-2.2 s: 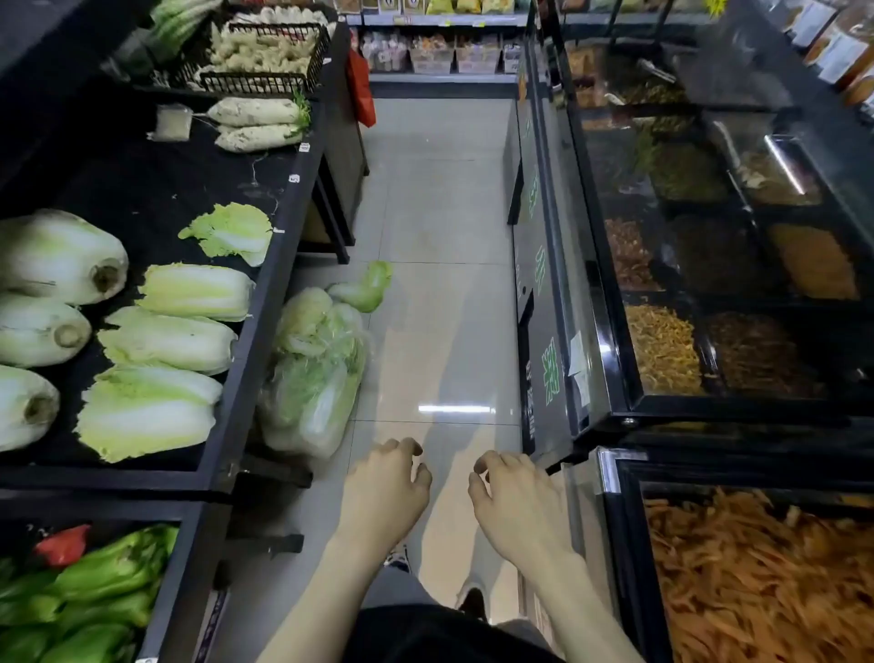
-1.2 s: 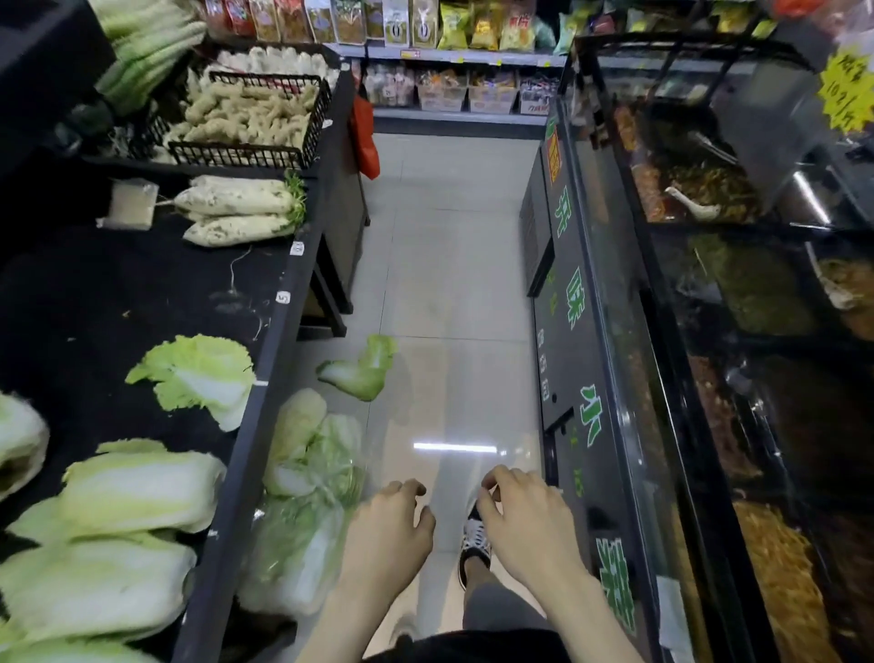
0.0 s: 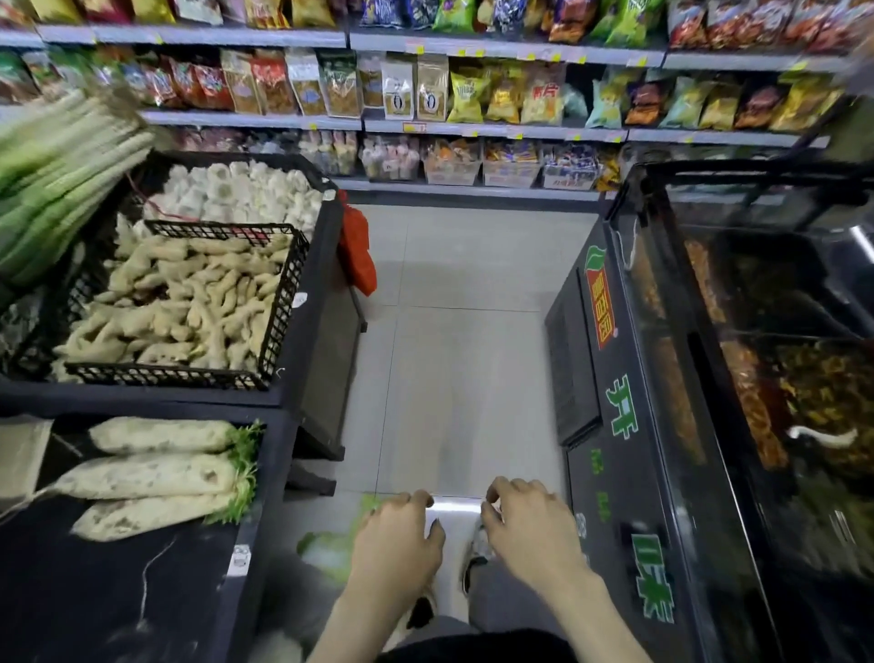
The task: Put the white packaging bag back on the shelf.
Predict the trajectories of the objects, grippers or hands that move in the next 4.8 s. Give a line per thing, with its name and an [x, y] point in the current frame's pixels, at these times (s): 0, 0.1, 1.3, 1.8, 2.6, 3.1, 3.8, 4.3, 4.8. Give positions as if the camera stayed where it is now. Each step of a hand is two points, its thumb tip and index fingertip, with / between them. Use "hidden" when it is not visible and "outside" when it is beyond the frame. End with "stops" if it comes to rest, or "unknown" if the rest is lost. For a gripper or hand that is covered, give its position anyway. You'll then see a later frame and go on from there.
white millet crisp bag: [397, 90] [397, 90] [397, 90] [397, 90] [397, 90] [397, 90] [397, 90] [397, 93] [379, 87]
left hand: [437, 514]/[434, 496] [445, 469]/[441, 456] [428, 155]/[425, 164] [445, 101]/[440, 111] [401, 76]/[401, 85] [396, 89]/[394, 92] [384, 95]/[381, 98] [385, 93]/[385, 98] [370, 97]/[371, 100]
right hand: [488, 497]/[491, 496] [490, 457]/[496, 458] [459, 145]/[461, 154] [470, 101]/[472, 110] [431, 77]/[433, 84] [429, 92]/[430, 98] [434, 98]/[445, 95] [440, 100]/[444, 102] [440, 101]/[441, 100]

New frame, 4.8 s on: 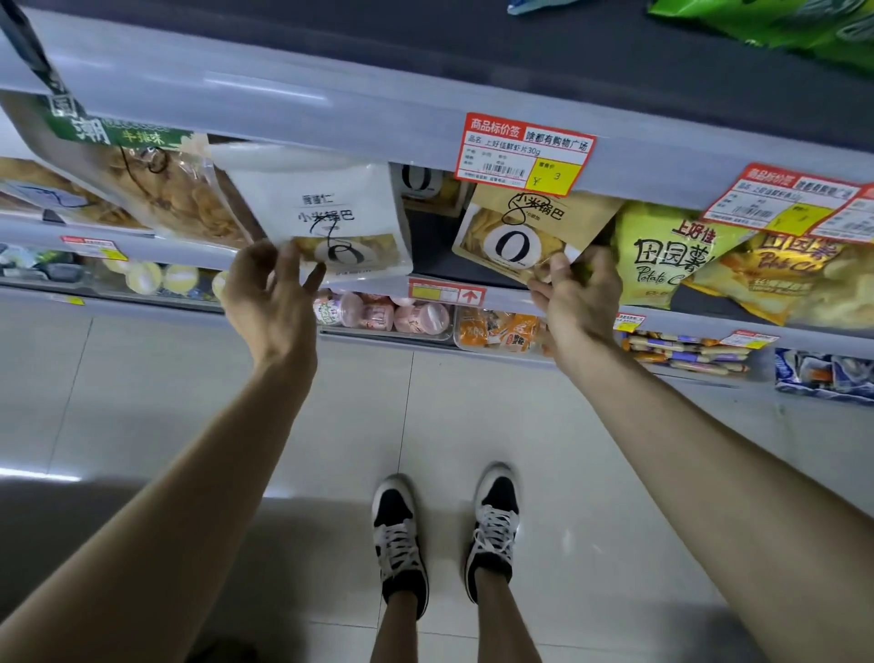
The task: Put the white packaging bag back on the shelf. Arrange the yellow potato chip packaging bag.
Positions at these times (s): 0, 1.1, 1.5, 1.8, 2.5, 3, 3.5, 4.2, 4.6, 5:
white millet crisp bag: [322, 215] [426, 257] [538, 243] [532, 236] stops
tan millet crisp bag: [526, 232] [370, 211] stops
lime-yellow potato chip bag: [665, 256] [665, 256] [665, 256] [665, 256] [665, 256] [665, 256] [668, 256] [646, 327] [601, 346] [674, 352]
orange-yellow potato chip bag: [765, 273] [765, 273] [765, 273] [765, 273] [765, 273] [765, 273] [772, 261] [716, 250] [616, 235] [605, 250]
left hand: [290, 247]/[294, 257] [373, 287]/[377, 290] [482, 241]/[483, 242] [479, 234]/[484, 236] [497, 382]/[480, 341] [621, 361]/[590, 304] [725, 275]/[609, 218] [677, 347]/[599, 314] [624, 366]/[551, 332] [700, 375]/[606, 338]
right hand: [558, 253]/[563, 256] [559, 273]/[543, 275] [594, 274]/[569, 264] [541, 280]/[561, 253] [592, 358]/[596, 354] [751, 372]/[753, 358] [763, 300]/[827, 266] [722, 305]/[753, 261] [640, 293]/[672, 239] [699, 294]/[702, 279]

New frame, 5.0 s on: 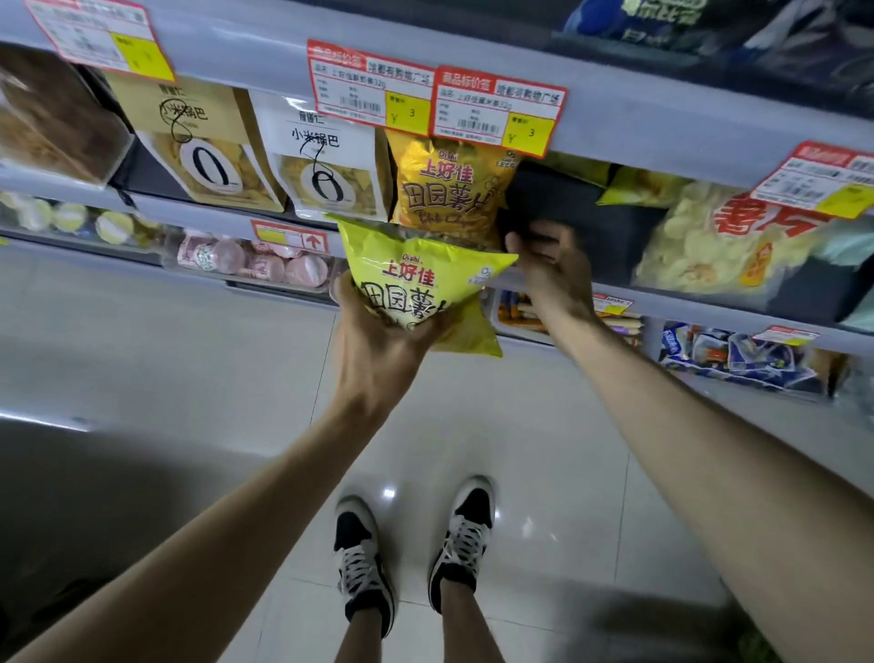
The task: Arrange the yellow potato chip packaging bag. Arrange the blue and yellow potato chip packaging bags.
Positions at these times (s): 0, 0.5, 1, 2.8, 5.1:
lime-yellow potato chip bag: [417, 284] [596, 212] [603, 218] [785, 263] hidden
left hand: [451, 311]/[380, 274] [628, 220]/[550, 194] [606, 256]/[556, 206] outside outside
right hand: [505, 241]/[526, 229] [620, 283]/[627, 254] [607, 275]/[627, 239] outside outside

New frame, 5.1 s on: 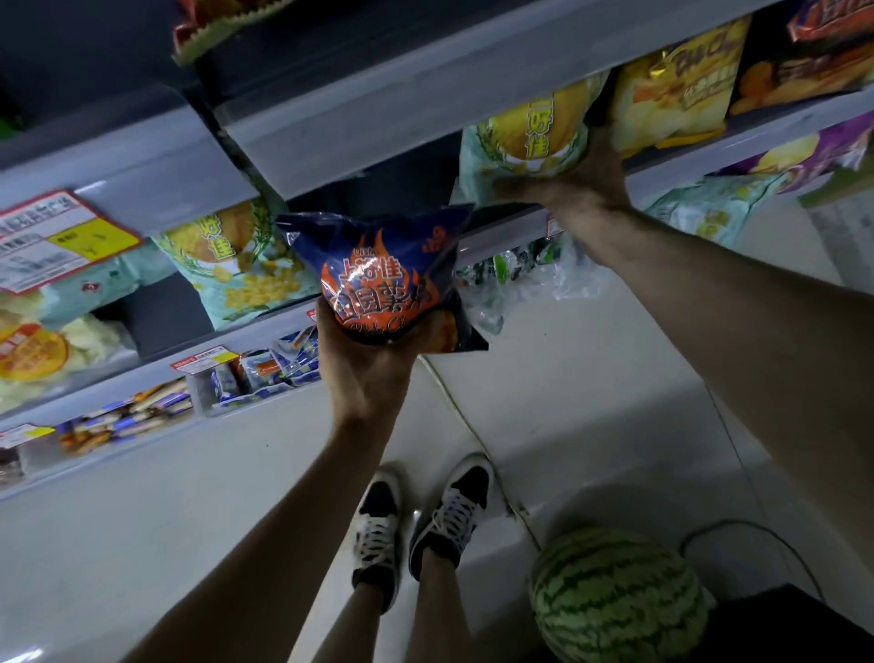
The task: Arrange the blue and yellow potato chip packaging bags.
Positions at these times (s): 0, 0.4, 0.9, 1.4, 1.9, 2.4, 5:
blue flame-print potato chip bag: [386, 278] [343, 310] [380, 284] [506, 193] [542, 138] [531, 125] [482, 171]
teal snack bag: [526, 141] [379, 198] [368, 203] stops
yellow potato chip bag: [679, 89] [679, 89] [679, 89] [679, 89] [679, 89] [679, 89] [707, 113]
blue flame-print potato chip bag: [813, 52] [813, 52] [813, 52] [813, 52] [813, 52] [813, 52] [827, 36]
left hand: [425, 318]/[374, 281] [396, 354]/[320, 307] [427, 334]/[361, 278] [553, 242]/[481, 203] [579, 153]/[496, 142] [588, 146]/[490, 151] [796, 141]/[649, 170]
right hand: [490, 179]/[554, 130] [390, 229]/[426, 181] [471, 240]/[471, 230] [571, 245]/[564, 234] [587, 182]/[583, 165] [606, 250]/[609, 193] [792, 72]/[859, 7]

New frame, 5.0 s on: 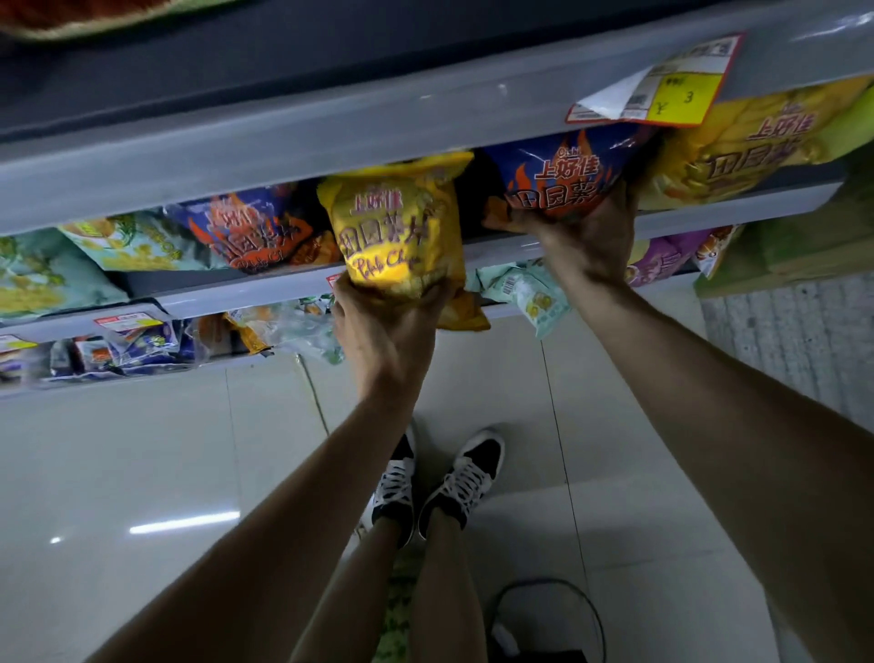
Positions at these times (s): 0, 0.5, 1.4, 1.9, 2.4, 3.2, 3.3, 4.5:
yellow potato chip bag: [399, 232] [363, 308] [542, 253] [554, 212] [564, 173] stops
blue flame-print potato chip bag: [560, 175] [478, 198] [401, 203] stops
golden-yellow potato chip bag: [737, 148] [737, 148] [737, 148] [737, 148] [737, 148] [737, 148] [737, 148] [764, 151]
lime-yellow potato chip bag: [844, 130] [844, 130] [844, 130] [844, 130] [844, 130] [844, 130] [844, 130] outside
left hand: [460, 278]/[374, 266] [406, 364]/[326, 322] [595, 319]/[488, 265] unknown
right hand: [499, 207]/[599, 153] [422, 223]/[522, 167] [623, 239]/[595, 247] [653, 249]/[640, 240] [686, 229]/[675, 226] [845, 225]/[871, 193] [841, 208]/outside [850, 159]/[859, 98]

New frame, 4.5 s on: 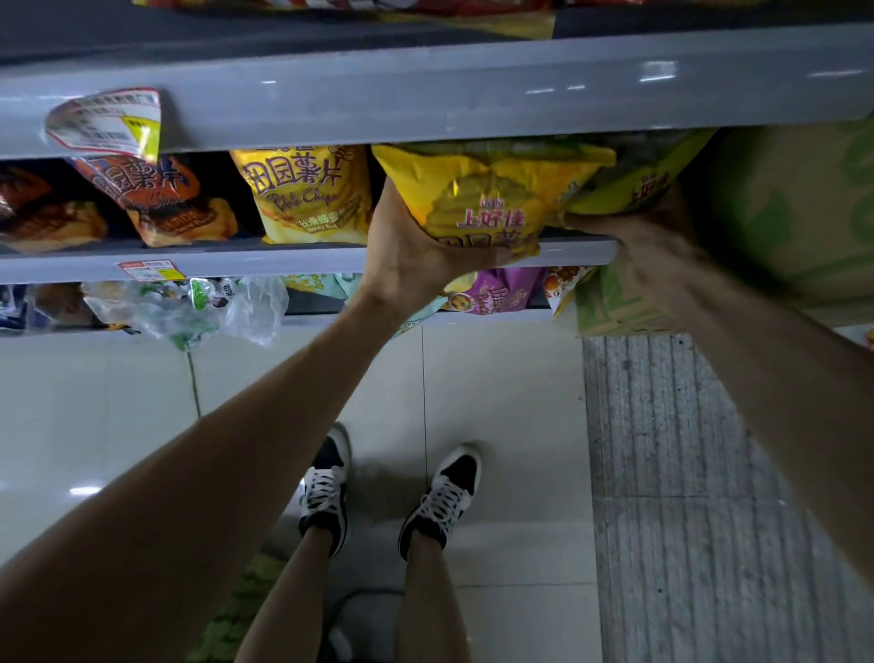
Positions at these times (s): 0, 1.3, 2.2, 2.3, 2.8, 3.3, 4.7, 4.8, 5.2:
golden-yellow potato chip bag: [485, 198] [359, 325] [381, 296] [438, 292] [633, 178] [606, 179] [583, 190] stops
lime-yellow potato chip bag: [639, 171] [427, 190] [438, 195] stops
left hand: [509, 244]/[435, 171] [391, 358]/[336, 306] [425, 345]/[379, 282] [469, 338]/[416, 269] [643, 210]/[568, 154] [588, 186]/[546, 147] [415, 291]/[400, 227] [402, 311]/[395, 261] [295, 473]/[318, 367]
right hand: [550, 217]/[608, 160] [416, 217]/[500, 161] [462, 223]/[535, 191] [520, 242]/[547, 228] [674, 191]/[696, 175] [645, 195]/[661, 179] [448, 277]/[483, 228] [448, 294]/[474, 263] [367, 430]/[426, 364]

